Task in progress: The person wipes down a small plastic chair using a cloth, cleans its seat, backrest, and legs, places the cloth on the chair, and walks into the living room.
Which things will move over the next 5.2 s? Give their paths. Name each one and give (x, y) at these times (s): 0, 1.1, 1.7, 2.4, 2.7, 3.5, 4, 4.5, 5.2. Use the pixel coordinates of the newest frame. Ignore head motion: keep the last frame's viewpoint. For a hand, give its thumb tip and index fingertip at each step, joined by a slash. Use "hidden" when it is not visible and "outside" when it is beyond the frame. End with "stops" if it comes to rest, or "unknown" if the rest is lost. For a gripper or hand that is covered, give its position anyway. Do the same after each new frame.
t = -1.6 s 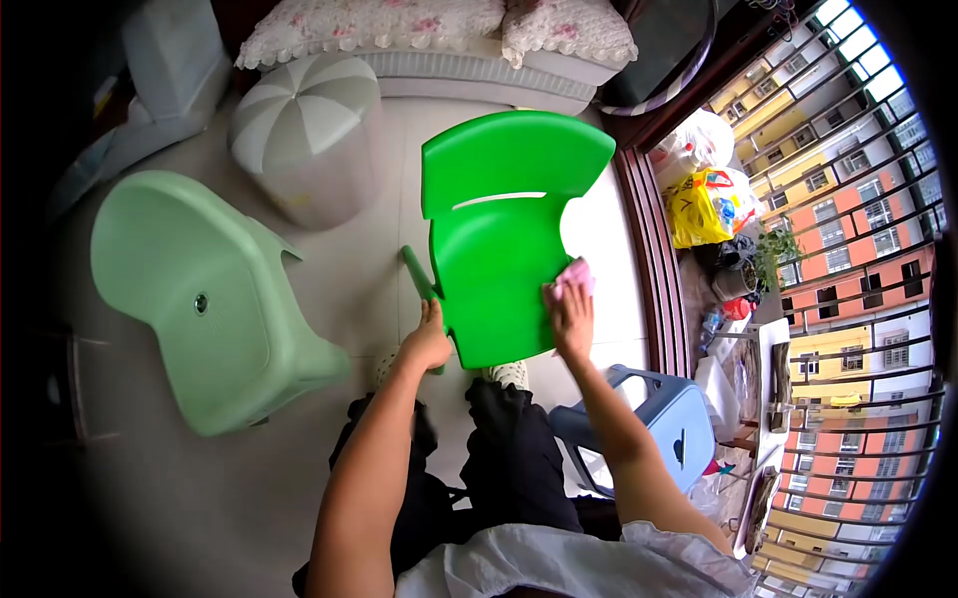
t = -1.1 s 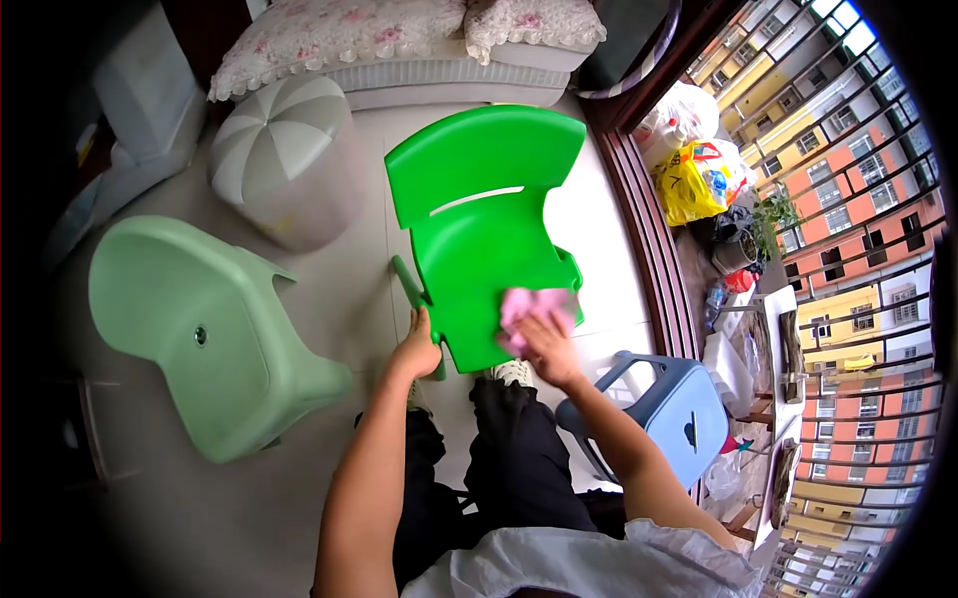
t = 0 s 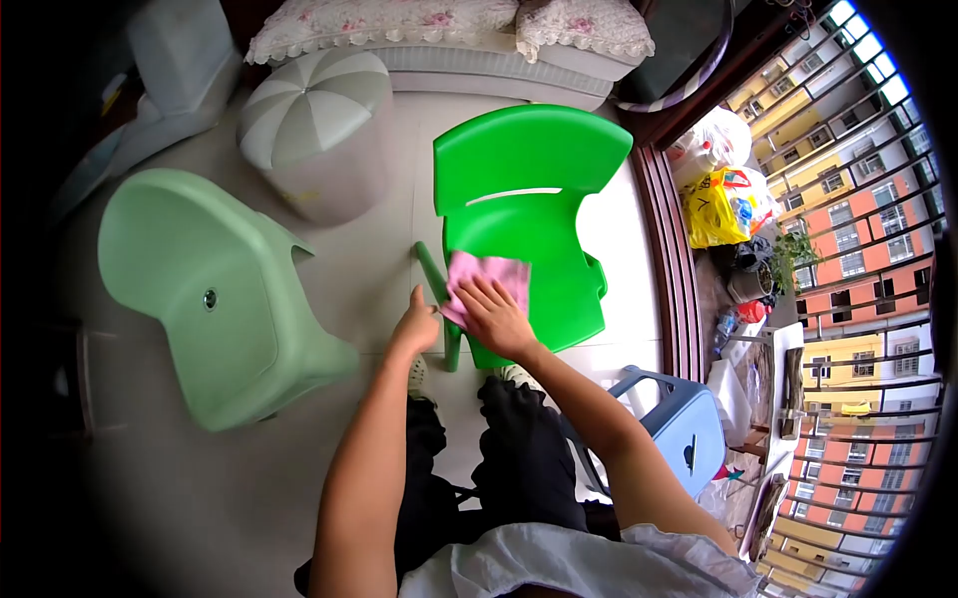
bright green plastic chair: (518, 239) (519, 233) (516, 238) (519, 232) (517, 235) (540, 271) (546, 286) (500, 313) (540, 319)
pink cloth: (488, 283) (490, 258) (528, 313) (512, 281) (524, 291) (507, 296) (444, 265) (560, 171) (527, 218)
left hand: (428, 322)/(417, 288) (443, 329)/(444, 293) (455, 335)/(443, 292) (454, 335)/(446, 293) (449, 343)/(450, 302) (449, 350)/(444, 352) (443, 287)/(435, 267) (440, 336)/(425, 315) (440, 303)/(435, 298)
right hand: (466, 318)/(459, 289) (473, 286)/(470, 260) (507, 346)/(508, 317) (494, 306)/(496, 282) (517, 302)/(520, 297) (521, 318)/(511, 277) (439, 327)/(421, 288) (568, 175)/(584, 165) (519, 222)/(528, 203)

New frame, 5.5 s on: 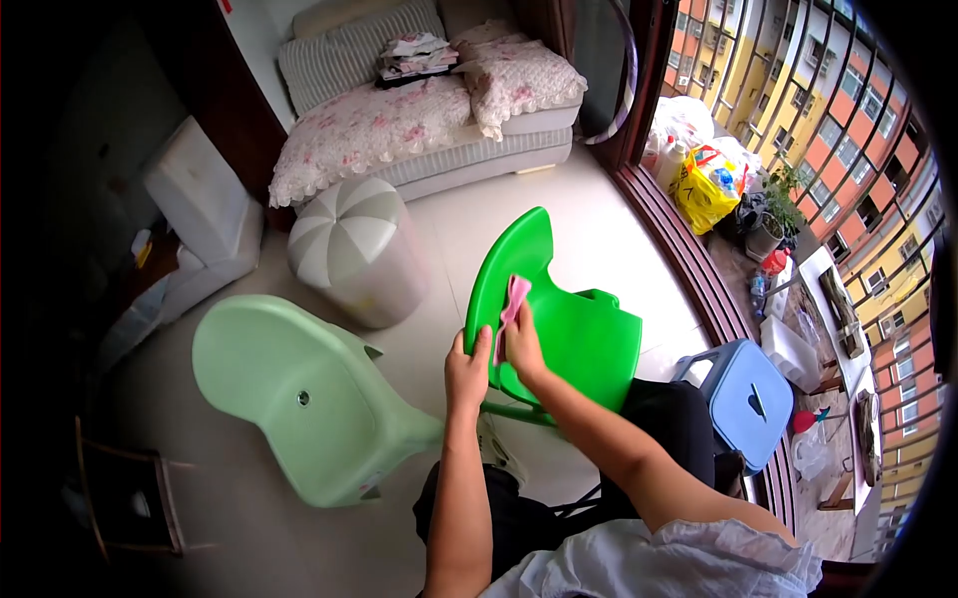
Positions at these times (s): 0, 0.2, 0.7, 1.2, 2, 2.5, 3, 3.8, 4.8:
bright green plastic chair: (551, 314) (530, 326) (543, 319) (518, 321) (540, 324) (521, 340) (530, 336) (539, 323) (545, 328)
pink cloth: (512, 306) (542, 247) (483, 343) (543, 203) (489, 382) (474, 237) (469, 244) (494, 354) (520, 331)
left hand: (487, 328)/(486, 331) (480, 325)/(482, 332) (440, 329)/(483, 330) (480, 326)/(483, 333) (447, 324)/(482, 326) (427, 328)/(481, 323) (472, 328)/(486, 332) (457, 323)/(475, 327) (435, 322)/(472, 309)
right hand: (508, 315)/(516, 287) (537, 247)/(540, 238) (481, 370)/(490, 333) (536, 222)/(547, 202) (490, 401)/(492, 369) (487, 256)/(484, 239) (488, 256)/(488, 247) (497, 368)/(499, 339) (523, 344)/(517, 320)

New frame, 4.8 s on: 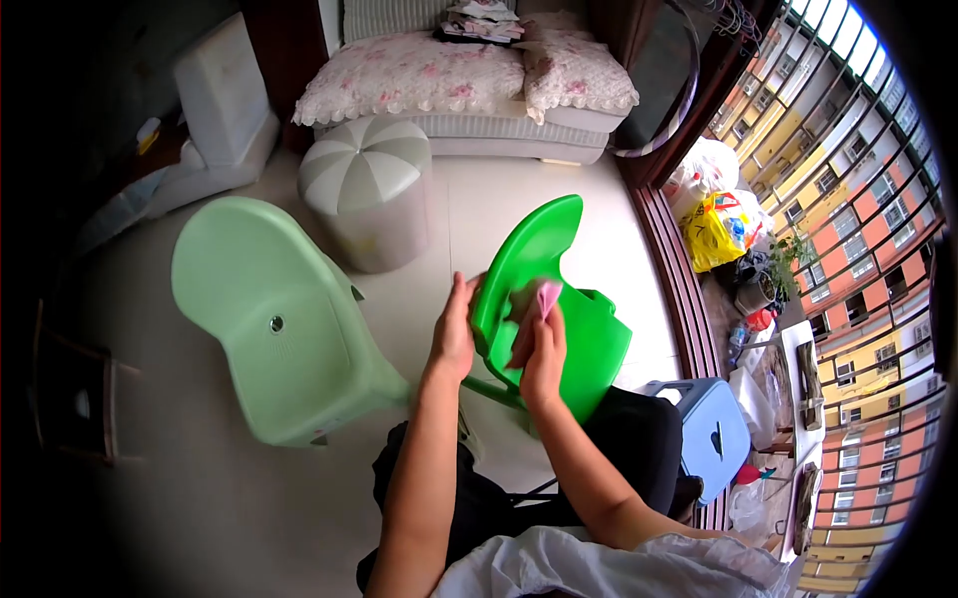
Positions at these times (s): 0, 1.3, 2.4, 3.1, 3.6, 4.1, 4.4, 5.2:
bright green plastic chair: (563, 311) (523, 327) (532, 306) (558, 294) (559, 288) (566, 289) (562, 289) (546, 290)
pink cloth: (533, 308) (486, 339) (579, 192) (512, 268) (543, 248) (552, 253) (509, 278) (565, 247)
left hand: (457, 274)/(493, 273) (426, 271)/(485, 290) (486, 309)/(485, 299) (474, 279)/(483, 278) (487, 281)/(492, 283) (498, 287)/(496, 289) (480, 281)/(491, 294) (484, 281)/(493, 289)
right hand: (533, 321)/(531, 296) (477, 362)/(479, 349) (582, 192)/(581, 186) (504, 292)/(513, 267) (521, 267)/(538, 248) (532, 262)/(543, 247) (494, 312)/(502, 280) (567, 248)/(569, 238)

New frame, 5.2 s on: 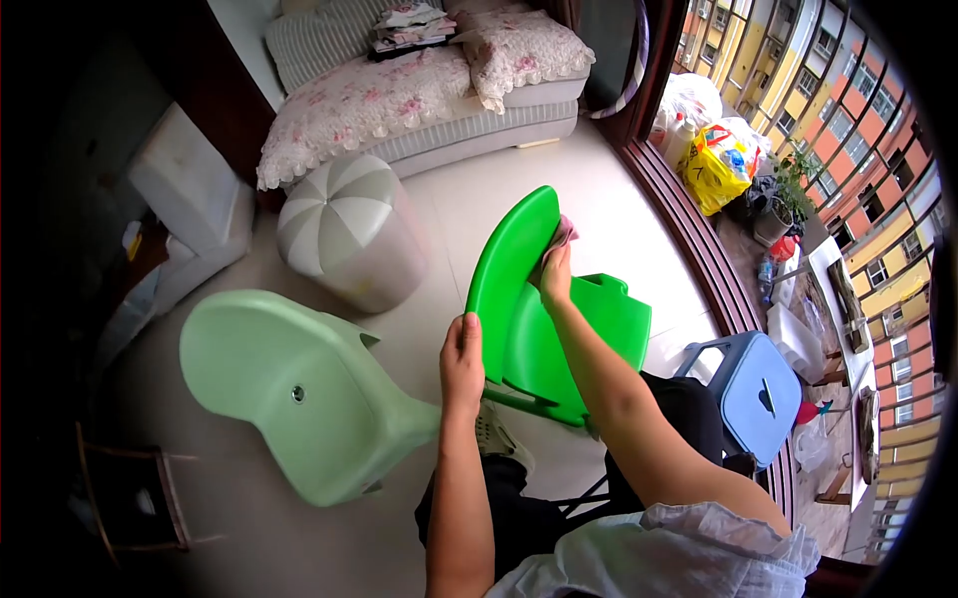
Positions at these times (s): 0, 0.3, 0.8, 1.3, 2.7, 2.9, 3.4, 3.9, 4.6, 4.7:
bright green plastic chair: (539, 306) (555, 304) (533, 328) (553, 312) (538, 308) (559, 305) (555, 306) (539, 316) (551, 284) (574, 312)
pink cloth: (558, 239) (524, 273) (544, 274) (516, 393) (560, 206) (544, 245) (455, 347) (511, 185) (504, 312) (473, 305)
left hand: (469, 317)/(484, 318) (465, 314)/(481, 330) (440, 319)/(475, 307) (449, 320)/(474, 312) (461, 314)/(474, 314) (460, 316)/(477, 313) (425, 332)/(458, 308) (417, 325)/(478, 311) (414, 324)/(462, 299) (429, 325)/(459, 301)
right hand: (560, 241)/(560, 228) (509, 296)/(515, 276) (540, 283)/(545, 265) (528, 378)/(521, 380) (556, 222)/(561, 205) (535, 265)/(535, 259) (473, 386)/(458, 358) (522, 186)/(529, 195) (503, 339)/(506, 339) (490, 336)/(481, 312)

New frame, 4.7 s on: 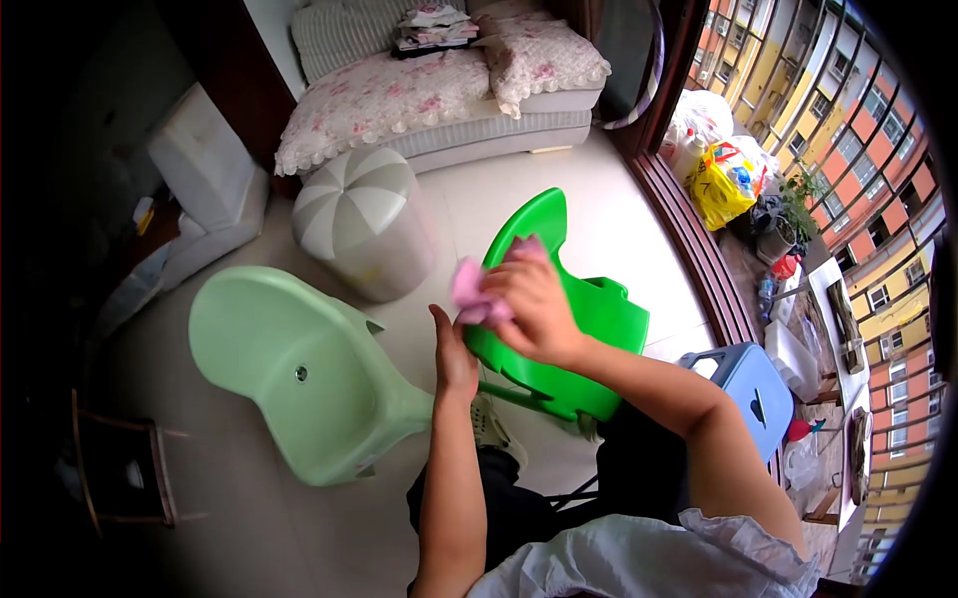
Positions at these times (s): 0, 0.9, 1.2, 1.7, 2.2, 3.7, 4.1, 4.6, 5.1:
bright green plastic chair: (575, 306) (567, 301) (558, 297) (560, 299) (554, 297) (550, 303) (563, 298) (550, 301) (564, 302)
pink cloth: (482, 289) (562, 231) (520, 311) (486, 311) (513, 300) (467, 283) (475, 255) (521, 257) (553, 235)
left hand: (438, 308)/(467, 289) (475, 308)/(489, 307) (476, 306)/(491, 304) (457, 303)/(475, 302) (462, 305)/(479, 305) (456, 310)/(475, 298) (437, 310)/(482, 301) (466, 310)/(474, 304) (465, 308)/(476, 304)
right hand: (496, 319)/(489, 295) (561, 238)/(561, 233) (520, 317)/(517, 304) (497, 327)/(503, 297) (519, 307)/(517, 289) (485, 291)/(477, 268) (488, 262)/(486, 255) (505, 281)/(514, 253) (542, 249)/(555, 234)

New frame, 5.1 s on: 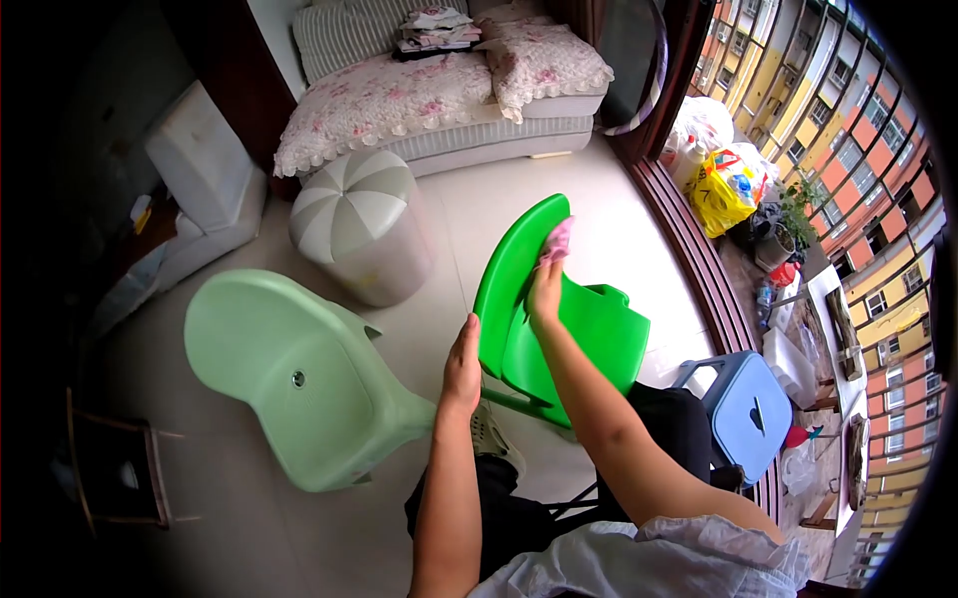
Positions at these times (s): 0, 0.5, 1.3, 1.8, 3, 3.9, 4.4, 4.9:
bright green plastic chair: (567, 311) (556, 312) (552, 311) (549, 310) (532, 326) (529, 326) (529, 321) (492, 319)
pink cloth: (555, 242) (510, 378) (562, 336) (538, 301) (564, 374) (599, 293) (577, 316) (558, 385)
left hand: (467, 317)/(477, 312) (461, 317)/(487, 311) (464, 317)/(481, 308) (483, 315)/(489, 307) (484, 315)/(493, 315) (484, 311)/(490, 309) (484, 310)/(484, 319) (416, 308)/(415, 307)
right hand: (545, 256)/(557, 241) (514, 383)/(507, 372) (567, 337)/(566, 330) (520, 330)/(529, 301) (568, 384)/(548, 377) (592, 319)/(588, 308) (586, 337)/(575, 327) (576, 400)/(564, 399)

